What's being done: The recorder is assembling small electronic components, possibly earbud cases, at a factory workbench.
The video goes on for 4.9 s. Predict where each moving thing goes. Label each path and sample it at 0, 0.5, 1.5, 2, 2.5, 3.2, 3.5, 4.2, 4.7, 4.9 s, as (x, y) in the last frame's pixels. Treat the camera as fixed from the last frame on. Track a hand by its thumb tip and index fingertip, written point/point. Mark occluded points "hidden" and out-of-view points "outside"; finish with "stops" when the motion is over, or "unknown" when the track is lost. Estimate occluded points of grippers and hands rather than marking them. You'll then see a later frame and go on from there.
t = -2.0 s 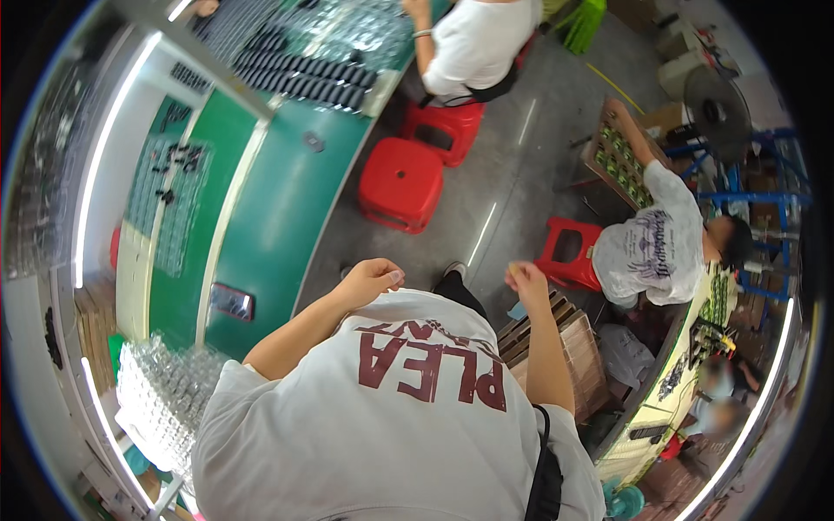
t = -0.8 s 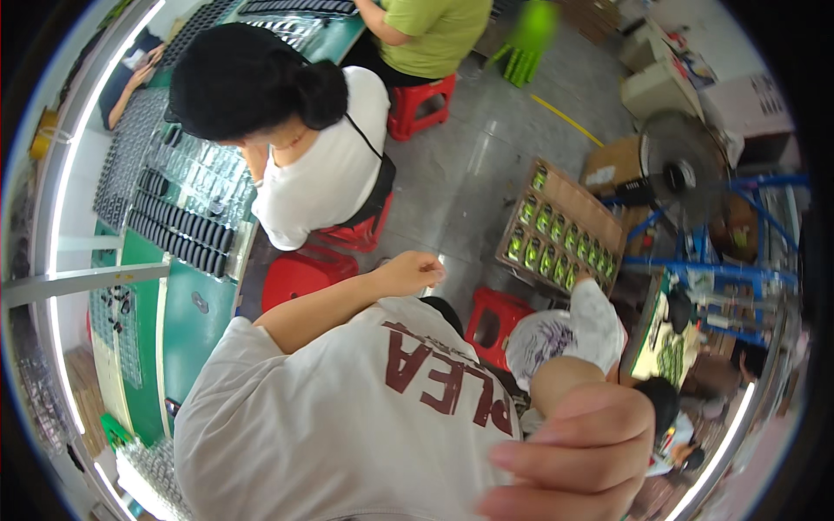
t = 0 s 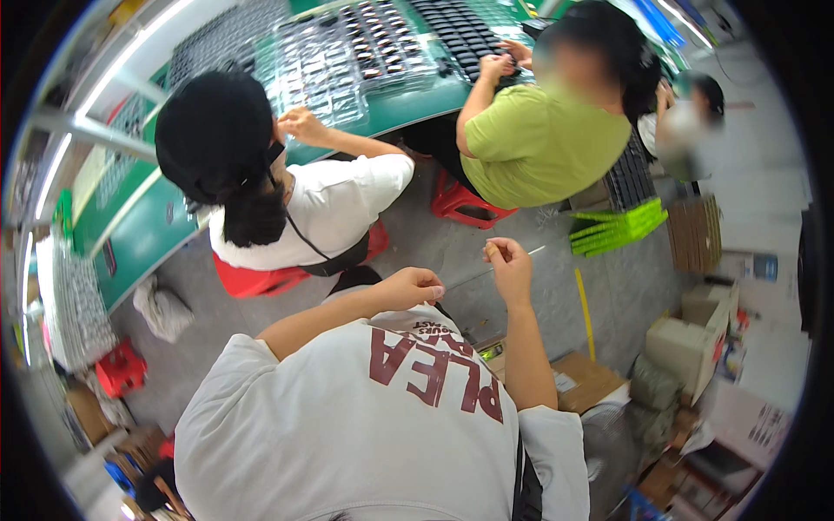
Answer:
black earbud case: hidden hidden (323, 13) (323, 13) (325, 21) (381, 114) (390, 126) (370, 124) (357, 115) (358, 109)
black insert with battery: hidden hidden hidden hidden hidden hidden hidden (388, 51) (395, 71) (394, 70)
left hand: (439, 290)/(439, 295) (423, 212)/(427, 214) (378, 148)/(385, 152) (370, 148)/(377, 151) (373, 135)/(380, 139) (341, 104)/(403, 116) (364, 116)/(412, 135) (341, 129)/(379, 123) (324, 132)/(360, 120) (326, 127)/(363, 115)
right hand: (488, 244)/(486, 241) (448, 152)/(447, 154) (342, 42)/(346, 45) (319, 25)/(325, 36) (321, 28)/(327, 32) (408, 114)/(404, 115) (412, 125)/(407, 127) (372, 105)/(365, 111) (396, 82)/(399, 77) (394, 83)/(399, 78)

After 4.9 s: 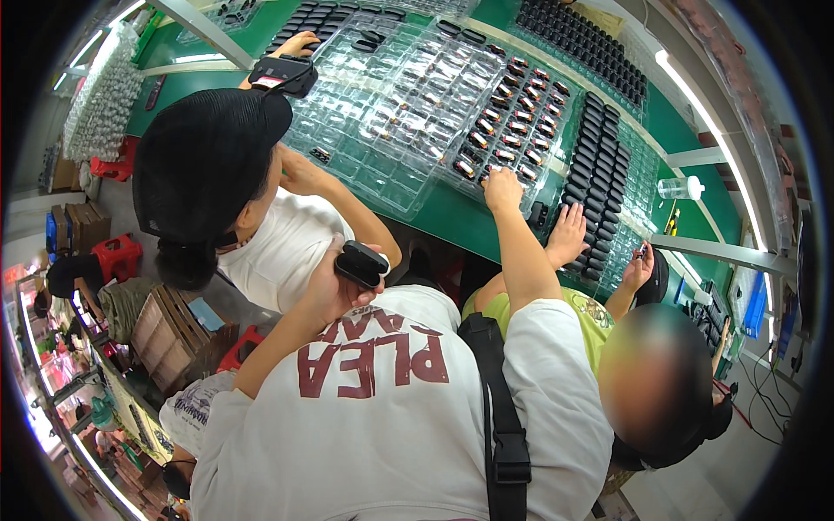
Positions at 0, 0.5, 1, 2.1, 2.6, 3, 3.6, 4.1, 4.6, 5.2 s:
black earbud case: (361, 264) (375, 241) (372, 261) (366, 260) (374, 279) (369, 278) (385, 257) (390, 260) (390, 282) (400, 285)
black insert with battery: (493, 172) (461, 209) (417, 263) (397, 268) (376, 286) (368, 280) hidden hidden hidden hidden
left hand: (335, 233)/(379, 249) (346, 208)/(388, 225) (342, 228)/(389, 245) (338, 226)/(381, 245) (357, 244)/(390, 257) (353, 241)/(385, 260) (355, 226)/(378, 248) (370, 248)/(376, 253) (380, 275)/(389, 264) (386, 280)/(396, 269)
right hand: (481, 182)/(491, 180) (469, 211)/(470, 200) (412, 270)/(425, 261) (418, 274)/(414, 262) (399, 286)/(393, 277) (386, 287)/(382, 278) (382, 276)/(383, 268) (389, 268)/(399, 260) (389, 285)/(392, 275) (408, 292)/(404, 281)

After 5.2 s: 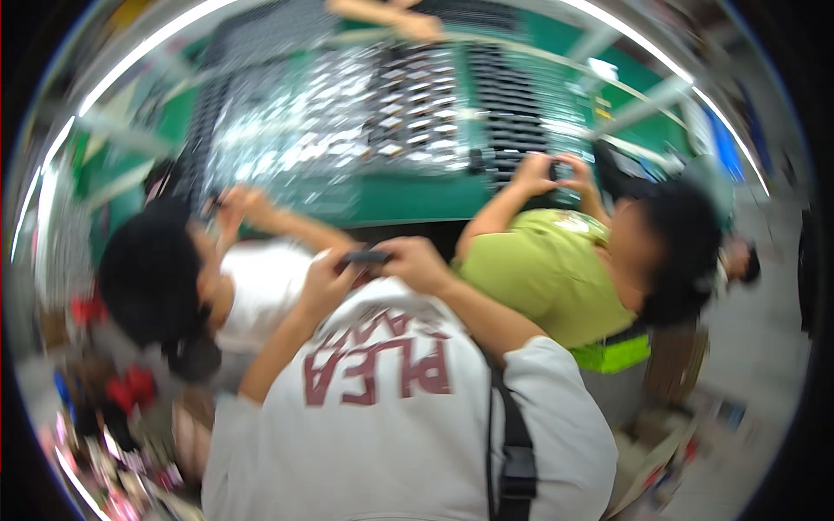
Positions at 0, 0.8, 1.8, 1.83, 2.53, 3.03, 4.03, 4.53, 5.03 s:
black earbud case: (366, 259) (332, 240) (511, 127) (512, 124) hidden hidden hidden (498, 132) (498, 132)
black earbud case: hidden (435, 55) (435, 55) (435, 55) (429, 57) (423, 50) (279, 272) (293, 265) (313, 251)
black insert with battery: hidden hidden hidden hidden hidden hidden hidden (361, 156) (386, 148)
left hand: (356, 266)/(360, 255) (353, 248)/(351, 249) (357, 242)/(358, 243) (357, 242)/(358, 242) (353, 260)/(353, 260) (356, 247)/(358, 247) (264, 244)/(309, 249) (268, 254)/(309, 243) (281, 252)/(324, 241)
right hand: (379, 267)/(371, 259) (365, 224)/(358, 222) (509, 139)/(519, 140) (508, 136)/(519, 136) (426, 74)/(434, 72) (425, 72)/(427, 69) (317, 241)/(311, 234) (325, 206)/(324, 214) (384, 155)/(391, 148)

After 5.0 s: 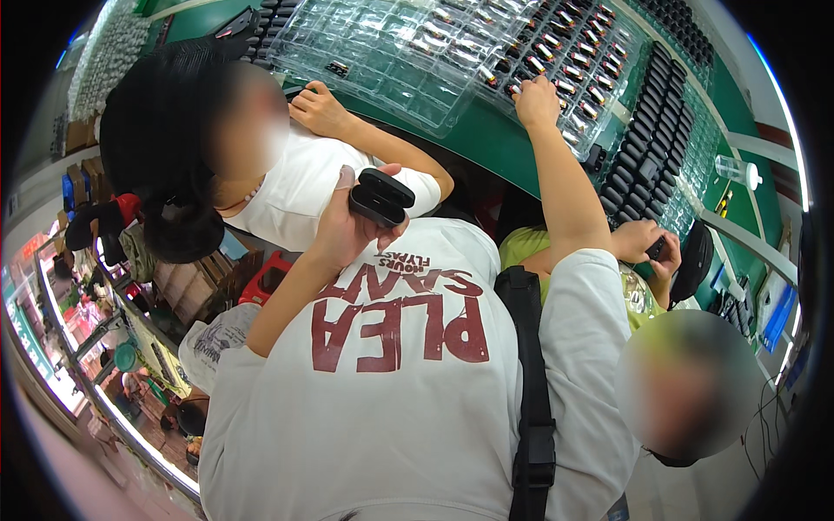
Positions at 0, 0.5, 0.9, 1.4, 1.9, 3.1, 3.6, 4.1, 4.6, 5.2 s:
black earbud case: (380, 197) (382, 145) (392, 162) (380, 167) (400, 183) (418, 161) (430, 201) (444, 180) (515, 102) (651, 170)
black insert with battery: (519, 90) (477, 126) (440, 188) (413, 183) (385, 195) hidden hidden hidden hidden hidden
left hand: (340, 163)/(399, 169) (326, 123)/(390, 117) (334, 138)/(404, 138) (326, 146)/(394, 140) (357, 153)/(410, 141) (404, 170)/(411, 169) (402, 206)/(412, 178) (417, 205)/(425, 182) (415, 190)/(412, 173) (419, 196)/(418, 191)
right hand: (512, 94)/(523, 91) (485, 136)/(488, 128) (425, 190)/(444, 169) (426, 192)/(429, 179) (423, 201)/(411, 184) (441, 182)/(453, 160) (436, 211)/(424, 181) (448, 191)/(435, 187) (526, 128)/(529, 108) (656, 158)/(665, 166)

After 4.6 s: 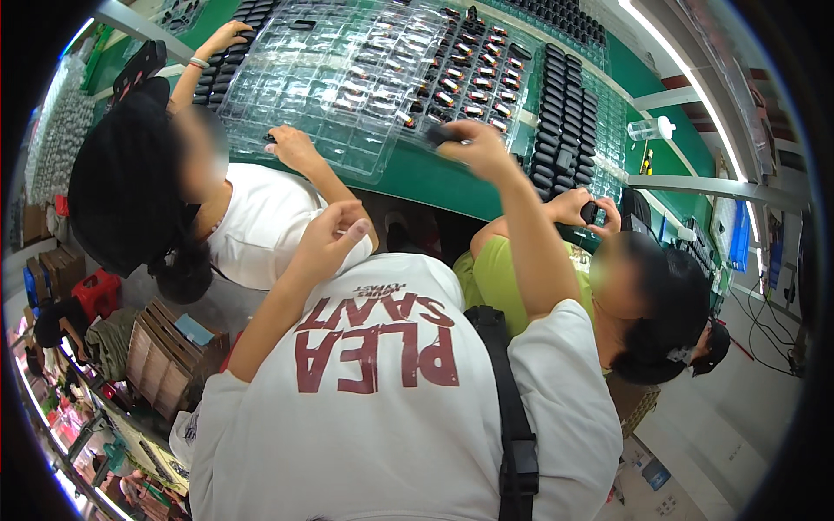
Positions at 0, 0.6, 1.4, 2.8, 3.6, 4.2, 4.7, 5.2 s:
black earbud case: (437, 133) (572, 164) hidden (580, 160) stops
black earbud case: hidden hidden (525, 48) (339, 228) (343, 190) (345, 219) (342, 217) (368, 240)
black insert with battery: hidden hidden hidden (472, 125) (400, 175) (389, 218) (392, 227) (364, 246)
left hand: (366, 223)/(360, 211) (370, 231)/(368, 228) (375, 234)/(371, 232) (304, 194)/(359, 209) (296, 174)/(358, 175) (294, 198)/(347, 198) (296, 196)/(352, 202) (330, 209)/(368, 219)
right hand: (450, 152)/(449, 135) (574, 148)/(584, 153) (519, 52)/(522, 58) (469, 134)/(474, 127) (408, 178)/(405, 176) (392, 220)/(403, 197) (405, 237)/(401, 223) (382, 253)/(372, 243)

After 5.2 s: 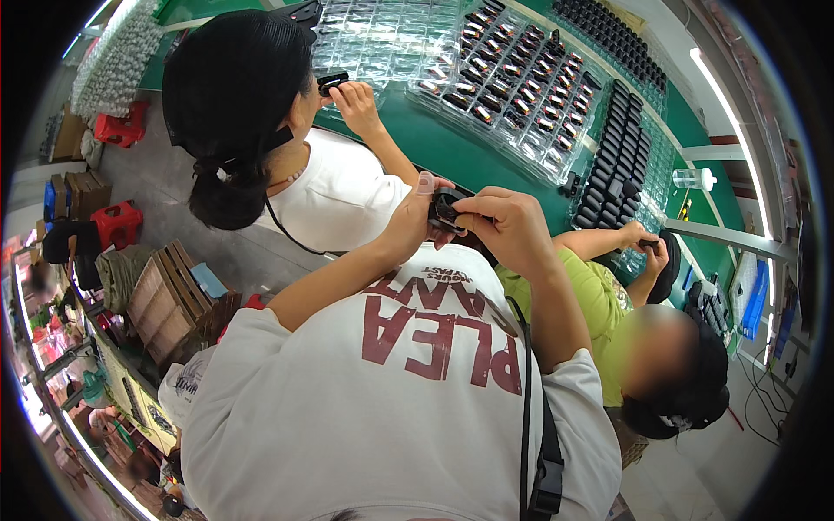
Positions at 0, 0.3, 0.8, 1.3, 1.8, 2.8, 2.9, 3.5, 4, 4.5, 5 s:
black earbud case: (447, 208) (442, 203) (457, 193) (458, 204) (459, 203) (619, 178) (619, 177) hidden hidden hidden hidden
black earbud case: hidden hidden hidden hidden hidden (590, 83) (590, 83) (589, 76) (538, 78) (453, 194) (429, 207)
left hand: (421, 169)/(449, 191) (410, 167)/(443, 184) (450, 188)/(442, 202) (442, 211)/(450, 195) (444, 215)/(446, 196) (440, 196)/(437, 196) (444, 196)/(440, 196) (442, 192)/(438, 194) (441, 138)/(462, 160) (436, 154)/(470, 195) (401, 168)/(447, 189)
right hand: (464, 221)/(457, 209) (449, 228)/(445, 211) (459, 217)/(458, 203) (463, 217)/(458, 194) (460, 213)/(454, 203) (609, 169)/(618, 173) (614, 174)/(620, 177) (588, 69)/(581, 85) (549, 93)/(546, 90) (478, 202)/(472, 199) (511, 122)/(515, 120)

